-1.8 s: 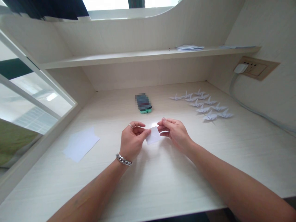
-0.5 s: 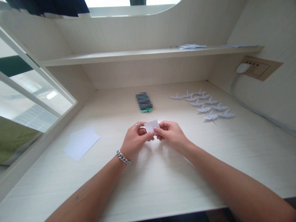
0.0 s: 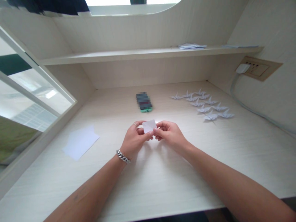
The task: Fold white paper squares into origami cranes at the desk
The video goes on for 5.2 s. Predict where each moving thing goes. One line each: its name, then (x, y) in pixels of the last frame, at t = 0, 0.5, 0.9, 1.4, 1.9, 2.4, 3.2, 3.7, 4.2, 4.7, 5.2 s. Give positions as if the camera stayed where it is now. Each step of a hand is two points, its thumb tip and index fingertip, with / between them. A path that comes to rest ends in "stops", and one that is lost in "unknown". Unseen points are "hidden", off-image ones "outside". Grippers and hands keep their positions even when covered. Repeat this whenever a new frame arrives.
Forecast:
small folded white paper: (149, 126) (152, 125) (152, 129) (155, 129) (155, 128) (152, 131) (153, 130) (152, 132) (152, 134) stops
left hand: (156, 132)/(148, 124) (149, 126)/(146, 121) (151, 129)/(149, 129) (149, 127)/(151, 130) (152, 130)/(151, 122) (151, 129)/(150, 130) (152, 131)/(149, 130) (153, 131)/(148, 133) (153, 133)/(151, 132) stops
right hand: (152, 130)/(153, 129) (155, 127)/(157, 127) (153, 127)/(155, 131) (157, 123)/(157, 130) (156, 125)/(157, 131) (153, 128)/(154, 132) (153, 127)/(155, 132) (152, 133)/(153, 131) stops

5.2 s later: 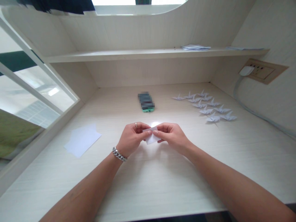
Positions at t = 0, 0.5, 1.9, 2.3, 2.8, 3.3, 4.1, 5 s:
left hand: (155, 132)/(152, 131) (153, 133)/(152, 131) (157, 134)/(153, 131) (158, 134)/(153, 133) (154, 132)/(154, 125) (154, 130)/(152, 131) stops
right hand: (154, 131)/(151, 131) (155, 133)/(153, 131) (155, 137)/(150, 129) (155, 140)/(150, 129) (155, 131)/(156, 124) (156, 126)/(157, 129) (154, 130)/(155, 130) (154, 133)/(154, 131)

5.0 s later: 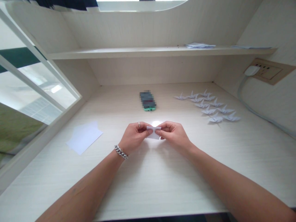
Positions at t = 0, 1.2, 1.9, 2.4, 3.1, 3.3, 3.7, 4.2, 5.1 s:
right hand: (155, 132)/(156, 130) (157, 132)/(157, 129) (158, 131)/(158, 128) (159, 129)/(158, 126) (160, 129)/(159, 126) (161, 129)/(160, 125) (162, 127)/(160, 126) (159, 129)/(158, 130) (157, 130)/(157, 131)

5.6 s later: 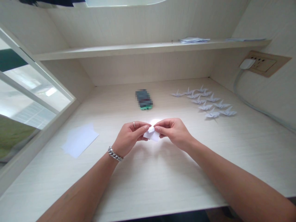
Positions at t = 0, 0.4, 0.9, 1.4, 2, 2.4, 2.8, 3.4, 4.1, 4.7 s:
left hand: (149, 129)/(152, 127) (154, 131)/(154, 134) (150, 131)/(152, 129) (149, 129)/(151, 128) (151, 133)/(151, 129) (153, 132)/(151, 129) (153, 130)/(152, 132) (152, 130)/(150, 134) (153, 130)/(151, 136) (153, 131)/(152, 136)
right hand: (154, 128)/(152, 129) (153, 131)/(151, 132) (153, 131)/(151, 131) (153, 131)/(151, 131) (152, 132)/(151, 133) (152, 132)/(153, 127) (153, 131)/(155, 126) (158, 123)/(157, 120) (155, 131)/(155, 136) (154, 131)/(155, 136)

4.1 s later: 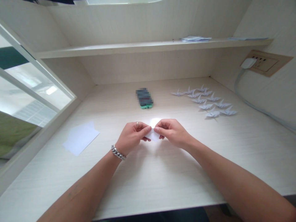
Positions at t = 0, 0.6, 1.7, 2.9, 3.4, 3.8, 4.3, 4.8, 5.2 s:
small folded white paper: (153, 134) (154, 135) (149, 134) (149, 133) (154, 136) (159, 135) (158, 138) (155, 126) (154, 129)
left hand: (153, 128)/(151, 134) (154, 130)/(152, 134) (150, 128)/(150, 132) (149, 128)/(148, 131) (154, 131)/(153, 137) (151, 134)/(153, 138) (156, 134)/(156, 138) (152, 127)/(151, 133) (153, 128)/(149, 126)
right hand: (155, 130)/(156, 135) (155, 130)/(155, 135) (156, 129)/(155, 133) (161, 130)/(158, 133) (156, 130)/(156, 134) (161, 126)/(161, 129) (159, 131)/(160, 136) (152, 131)/(152, 131) (154, 130)/(156, 132)

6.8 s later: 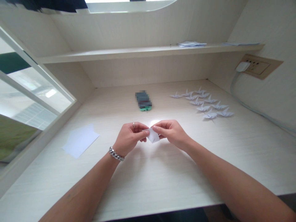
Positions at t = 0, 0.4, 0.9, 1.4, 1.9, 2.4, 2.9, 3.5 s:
left hand: (152, 133)/(150, 132) (151, 133)/(150, 131) (148, 134)/(149, 132) (151, 135)/(150, 132) (150, 133)/(151, 132) (150, 130)/(150, 128) (152, 131)/(148, 125) (151, 131)/(147, 125)
right hand: (152, 129)/(149, 131) (152, 133)/(151, 131) (153, 136)/(150, 132) (152, 134)/(150, 135) stops

